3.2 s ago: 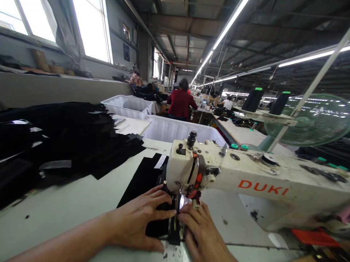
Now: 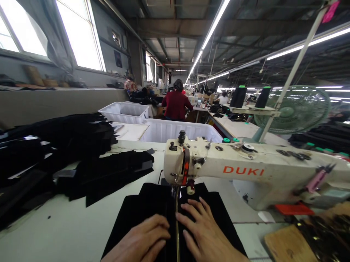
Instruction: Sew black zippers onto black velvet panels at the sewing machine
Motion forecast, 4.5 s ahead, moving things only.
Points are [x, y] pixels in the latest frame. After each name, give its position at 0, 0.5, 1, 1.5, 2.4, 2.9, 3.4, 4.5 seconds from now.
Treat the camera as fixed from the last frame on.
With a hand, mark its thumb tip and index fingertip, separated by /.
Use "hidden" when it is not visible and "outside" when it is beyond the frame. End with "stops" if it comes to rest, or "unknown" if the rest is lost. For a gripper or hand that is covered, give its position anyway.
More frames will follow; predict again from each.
black velvet panel with gold clasp and white label: [211, 222] [209, 216] [204, 212] [205, 210] [203, 210] [206, 218] [203, 211] [203, 212]
black zipper with gold teeth: [177, 229] [180, 222] [176, 218] [176, 216] [176, 215] [177, 218] [176, 217] [176, 222]
plain black velvet panel: [141, 222] [147, 214] [144, 213] [145, 209] [146, 209] [145, 209] [145, 209] [145, 213]
left hand: [161, 236]/[173, 222] [168, 229]/[178, 203] [165, 231]/[179, 207] [165, 233]/[177, 202] [161, 231]/[178, 205] [165, 233]/[180, 207] [161, 235]/[177, 206] [164, 223]/[177, 195]
right hand: [184, 232]/[173, 215] [184, 214]/[176, 201] [178, 218]/[173, 207] [178, 214]/[174, 203] [183, 209]/[177, 202] [193, 184]/[188, 182] [179, 216]/[174, 203] [180, 209]/[174, 195]

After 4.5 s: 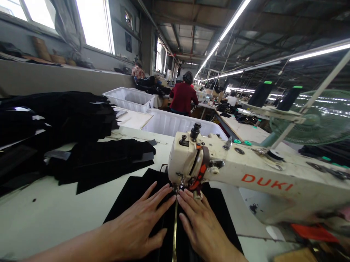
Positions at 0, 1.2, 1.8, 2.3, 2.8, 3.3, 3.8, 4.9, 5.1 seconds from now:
black velvet panel with gold clasp and white label: [208, 218] [218, 251] [221, 252] [222, 250] [218, 255] [220, 252] [219, 249] [218, 252] [216, 245]
black zipper with gold teeth: [176, 224] [178, 238] [178, 224] [177, 233] [175, 237] stops
plain black velvet panel: [142, 210] [125, 242] [127, 231] [128, 233] [125, 231] [130, 233] [132, 236] [132, 232] [129, 238]
left hand: [162, 223]/[179, 194] outside/[164, 251] [170, 254]/[177, 261] outside outside/[156, 254] outside outside outside outside
right hand: [182, 210]/[176, 193] outside/[171, 261] outside/[175, 257] outside outside outside outside outside outside

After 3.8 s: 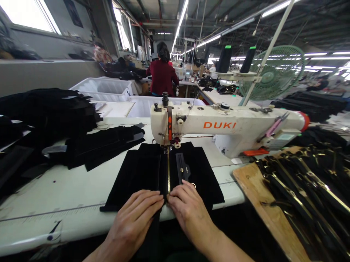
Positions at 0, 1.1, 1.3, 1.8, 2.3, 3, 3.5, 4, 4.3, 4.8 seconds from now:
black velvet panel with gold clasp and white label: [196, 173] [195, 173] [193, 170] [192, 166] [191, 162] [189, 153] [192, 153] [190, 150] stops
black zipper with gold teeth: [168, 173] [168, 174] [167, 173] [168, 167] [168, 161] [166, 153] [168, 153] [167, 152] [165, 153] hidden
plain black velvet panel: [137, 176] [137, 178] [135, 177] [138, 170] [140, 164] [142, 146] [141, 146] stops
left hand: [153, 207]/[166, 201] [148, 218]/[170, 209] [145, 220]/[172, 202] unknown

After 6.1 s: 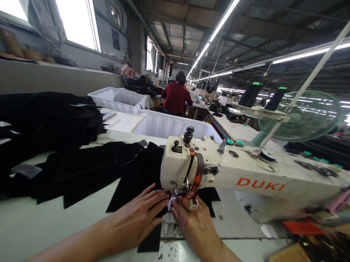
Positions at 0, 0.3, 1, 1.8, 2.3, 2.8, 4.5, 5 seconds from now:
black velvet panel with gold clasp and white label: [201, 194] [202, 194] [201, 193] [158, 161] outside outside [113, 217] [148, 241]
black zipper with gold teeth: hidden hidden hidden [150, 158] outside outside [87, 233] outside
plain black velvet panel: [138, 178] [138, 180] [149, 187] [134, 188] outside outside outside outside
left hand: [162, 219]/[175, 202] [163, 221]/[174, 201] [146, 191]/[151, 179] [153, 178]/[156, 165] outside outside unknown
right hand: [175, 206]/[171, 201] [176, 206]/[171, 201] [183, 206]/[179, 203] [199, 209]/[193, 198] unknown

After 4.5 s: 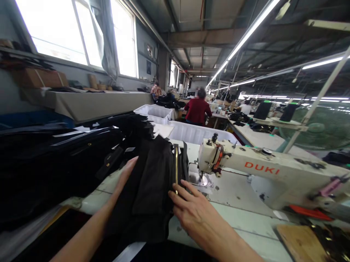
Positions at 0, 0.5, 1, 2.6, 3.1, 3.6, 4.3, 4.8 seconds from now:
black velvet panel with gold clasp and white label: [184, 167] [194, 190] [193, 187] outside outside outside outside outside
black zipper with gold teeth: [177, 171] [173, 196] [173, 194] [186, 236] [187, 244] [185, 251] [180, 259] outside
plain black velvet panel: [145, 189] [147, 198] [148, 197] [180, 217] [181, 221] [178, 225] [167, 230] [165, 233]
right hand: [174, 215]/[171, 211] [189, 230]/[187, 221] [188, 206]/[184, 198] [207, 241]/[210, 231] [223, 256]/[226, 261] [213, 251]/[215, 250] outside/[192, 249] [190, 258]/[188, 258]

